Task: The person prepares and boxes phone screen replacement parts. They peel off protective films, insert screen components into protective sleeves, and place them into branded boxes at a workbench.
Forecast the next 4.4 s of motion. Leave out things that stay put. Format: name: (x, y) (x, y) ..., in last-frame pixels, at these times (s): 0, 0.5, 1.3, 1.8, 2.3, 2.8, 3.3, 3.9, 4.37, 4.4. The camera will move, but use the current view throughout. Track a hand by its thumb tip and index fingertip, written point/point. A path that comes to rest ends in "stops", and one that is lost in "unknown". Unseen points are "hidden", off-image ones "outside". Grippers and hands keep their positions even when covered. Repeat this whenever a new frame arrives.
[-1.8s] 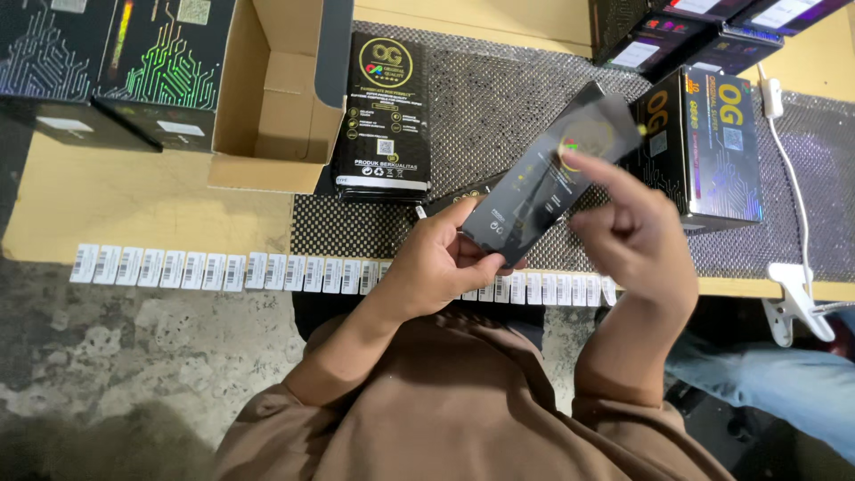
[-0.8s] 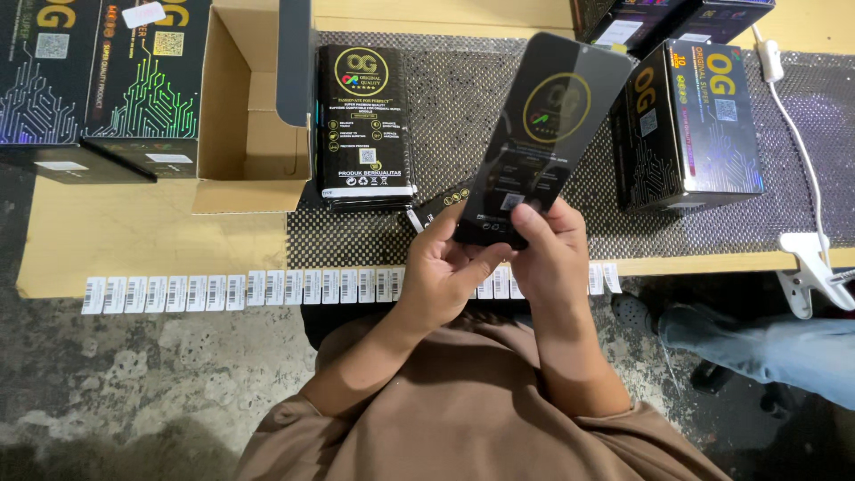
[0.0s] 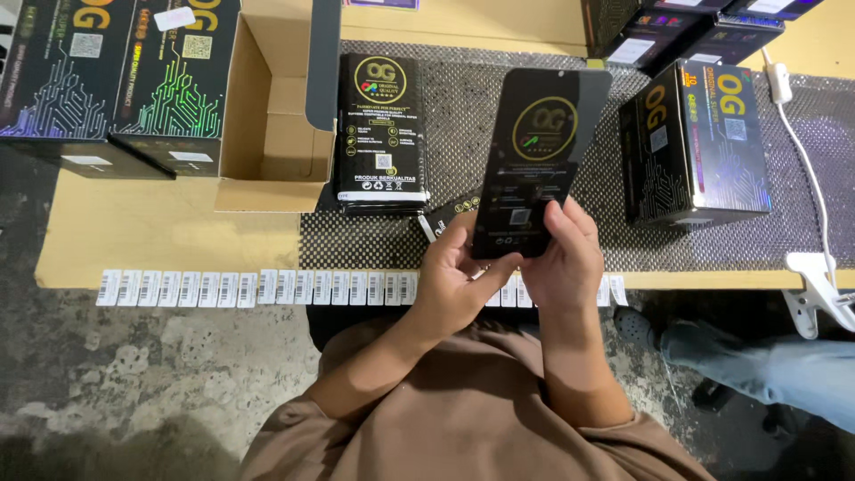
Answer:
phone screen with orange flex cable: (537, 163) (532, 170) (572, 213) (530, 169) (510, 138) (486, 134) (494, 148) (471, 146) (491, 156) (491, 156)
left hand: (519, 258)/(501, 217) (470, 232)/(491, 222) (522, 270)/(540, 243) (497, 237)/(508, 201) (535, 222)/(502, 140) (468, 171)/(537, 132) (464, 176)/(553, 150) (454, 171)/(510, 142) (477, 201)/(531, 170) (477, 203)/(531, 170)
right hand: (552, 203)/(534, 199) (546, 208)/(530, 201) (631, 168)/(606, 142) (540, 246)/(523, 205) (506, 230)/(519, 180) (483, 282)/(485, 277) (497, 283)/(488, 292) (529, 348)/(514, 345) (503, 281)/(511, 248) (502, 279)/(511, 246)

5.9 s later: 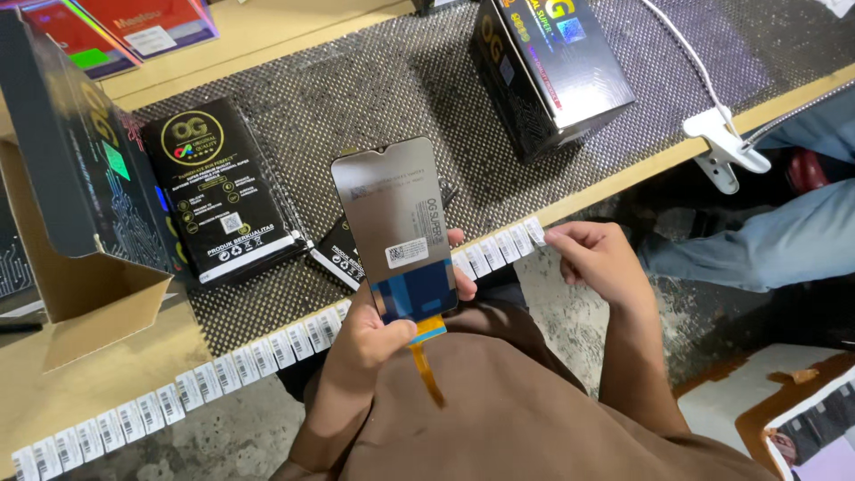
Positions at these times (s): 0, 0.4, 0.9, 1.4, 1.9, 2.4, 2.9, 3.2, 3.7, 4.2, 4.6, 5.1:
phone screen with orange flex cable: (395, 234) (388, 233) (378, 233) (354, 244) (329, 242) (353, 231) (385, 234) (409, 207) (525, 183) (604, 156) (576, 157) (496, 191)
black OG protective sleeve: (315, 279) (315, 279) (315, 279) (315, 279) (315, 279) (315, 279) (315, 279) (315, 279) (369, 233) (401, 251) (425, 274) (431, 254)
white barcode sticker: (536, 232) (529, 242) (363, 255) (339, 255) (310, 244) (342, 230) (377, 233) hidden hidden hidden hidden hidden
left hand: (419, 331)/(455, 254) (416, 334)/(441, 258) (410, 326)/(415, 271) (390, 347)/(419, 279) (374, 343)/(392, 252) (403, 323)/(392, 231) (425, 343)/(403, 226) (414, 308)/(394, 210) (453, 249)/(404, 184) (433, 279)/(391, 198) (455, 308)/(422, 226) (461, 287)/(396, 210)
right hand: (547, 236)/(540, 246) (527, 236)/(535, 243) (354, 251)/(389, 244) (350, 228)/(430, 180) (444, 287)/(435, 258) (509, 340)/(422, 314) (498, 320)/(441, 273) (491, 303)/(455, 201) (518, 217)/(520, 197) (598, 198)/(604, 159) (568, 203)/(572, 173) (497, 237)/(478, 204)

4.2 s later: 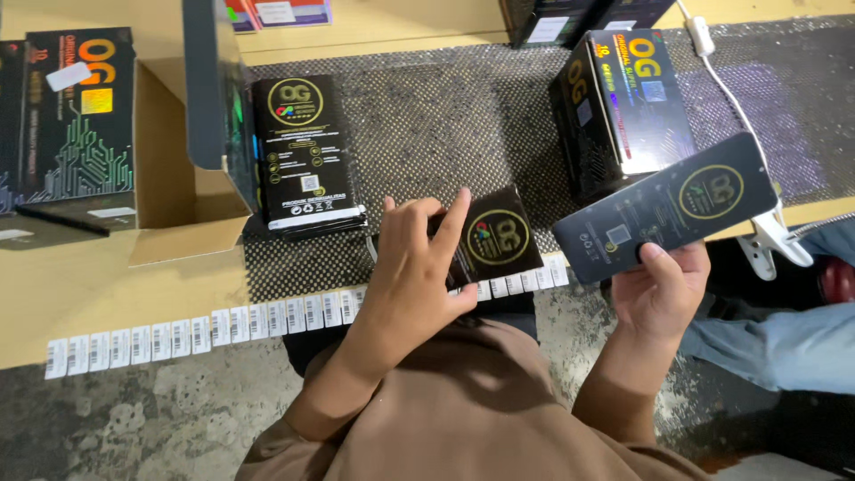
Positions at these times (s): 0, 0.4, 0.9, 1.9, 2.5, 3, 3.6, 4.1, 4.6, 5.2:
phone screen with orange flex cable: (665, 207) (640, 200) (556, 214) hidden hidden hidden hidden hidden hidden hidden
black OG protective sleeve: (461, 243) (479, 270) (487, 254) (520, 137) (537, 138) (532, 146) stops
black OG protective sleeve: (306, 151) (306, 151) (306, 151) (306, 151) (306, 151) (306, 151) (341, 191) (435, 254) (439, 264) (448, 292)
left hand: (477, 280)/(465, 193) (491, 313)/(486, 225) (504, 293)/(469, 204) (487, 276)/(465, 197) (402, 271)/(399, 233) (362, 255)/(338, 207) (330, 250)/(323, 232) (388, 292)/(379, 248) (427, 312)/(389, 230) (423, 329)/(419, 252)
right hand: (650, 245)/(663, 210) (622, 241)/(632, 215) (547, 256)/(534, 223) (547, 183)/(532, 173) (508, 211)/(537, 164) (535, 212)/(536, 172) (537, 209)/(544, 166) (535, 242)/(551, 224) (527, 261)/(531, 257) (499, 301)/(505, 317)

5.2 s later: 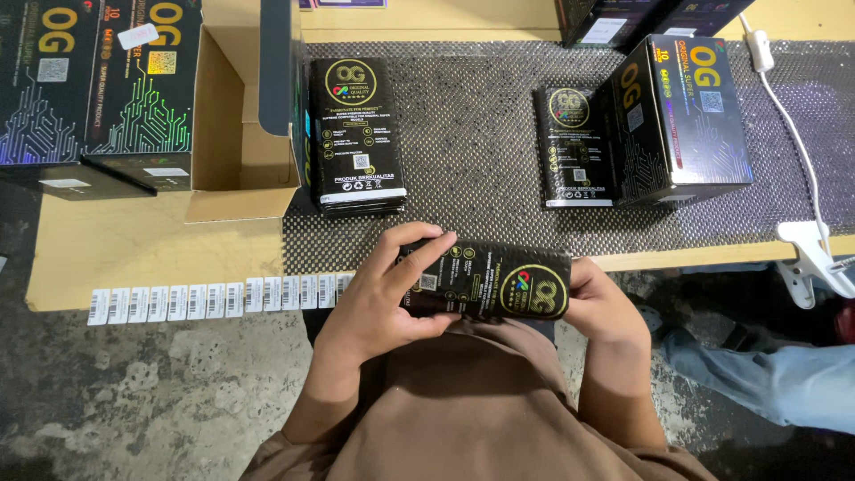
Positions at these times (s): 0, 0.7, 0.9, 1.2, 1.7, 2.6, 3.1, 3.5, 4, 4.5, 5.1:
phone screen with orange flex cable: hidden (678, 234) (713, 232) (679, 236) (564, 276) (444, 147) (465, 168) (465, 169) (454, 168) (454, 168) (419, 151)
black OG protective sleeve: (484, 281) (488, 244) (515, 237) (494, 216) (505, 207) stops
left hand: (448, 318)/(455, 239) (475, 301)/(436, 236) (505, 282)/(475, 230) (491, 250)/(468, 214) (482, 256)/(543, 256) (461, 271)/(437, 145) (457, 217)/(486, 170) (463, 223)/(484, 165) (460, 224)/(468, 165) (458, 225)/(470, 169) (429, 216)/(434, 157)
right hand: (528, 298)/(532, 314) (736, 268)/(704, 258) (764, 278)/(739, 256) (729, 270)/(708, 251) (614, 246)/(628, 279) (467, 278)/(470, 288) (477, 259)/(484, 288) (477, 261)/(486, 288) (465, 260)/(466, 265) (468, 269)/(481, 285) (472, 311)/(451, 305)

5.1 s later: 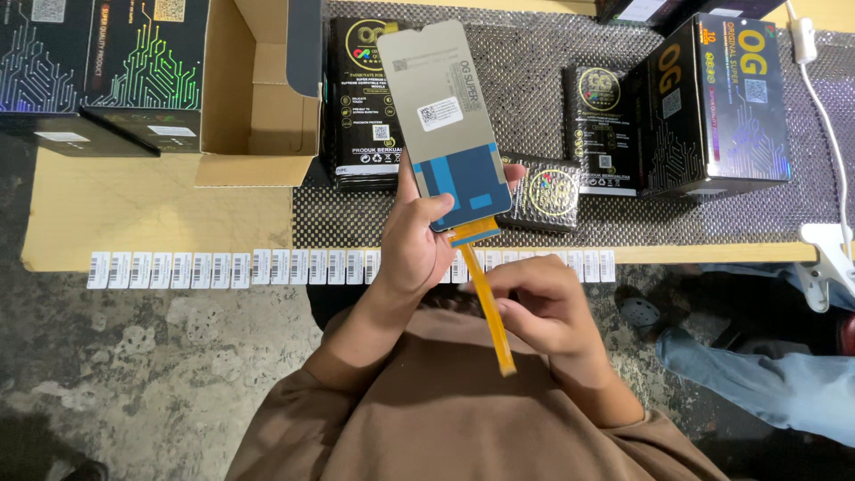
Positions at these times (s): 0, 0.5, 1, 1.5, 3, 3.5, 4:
phone screen with orange flex cable: (445, 127) (484, 143) (489, 153) (494, 153) (536, 148) (518, 198) (521, 204)
left hand: (451, 198)/(459, 135) (492, 243)/(495, 157) (492, 260)/(485, 161) (497, 253)/(485, 172) (510, 282)/(452, 158) (479, 278)/(483, 267) (492, 292)/(498, 276)
right hand: (491, 300)/(467, 292) (504, 286)/(489, 237) (533, 235)/(530, 164) (497, 244)/(492, 237) (549, 196)/(547, 160) (576, 167)/(567, 139) (594, 122)/(598, 136)

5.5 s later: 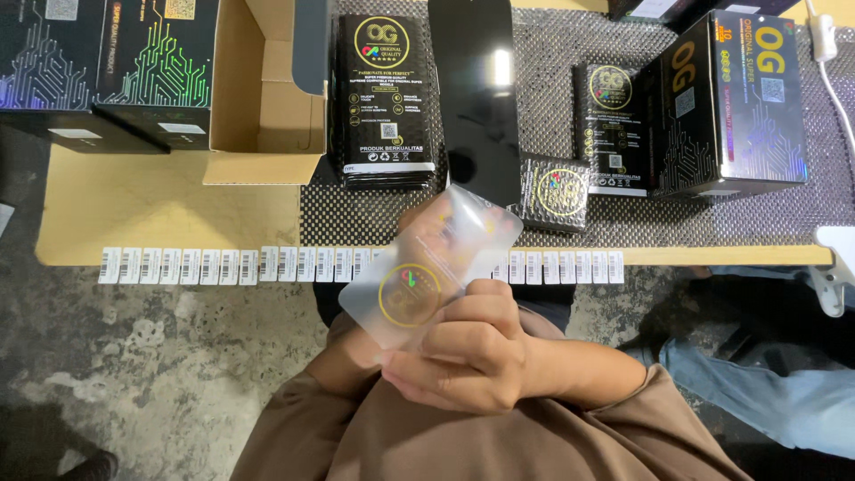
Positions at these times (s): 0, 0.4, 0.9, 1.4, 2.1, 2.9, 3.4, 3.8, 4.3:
phone screen with orange flex cable: (476, 100) (468, 101) (512, 113) (528, 133) (557, 166) (553, 164) (553, 176) (529, 141) (541, 135)
left hand: (465, 203)/(452, 230) (445, 186)/(454, 217) (485, 216)/(487, 185) (499, 239)/(502, 201) (510, 250)/(517, 212) (508, 252)/(512, 220) (514, 264)/(516, 225) (496, 244)/(496, 207) (512, 249)/(506, 225)
right hand: (388, 364)/(389, 356) (431, 386)/(421, 395) (702, 311)/(685, 298) (718, 180)/(709, 184) (683, 102)/(691, 108) (568, 316)/(558, 311) (589, 244)/(569, 176) (651, 164)/(673, 91) (519, 200)/(520, 189)

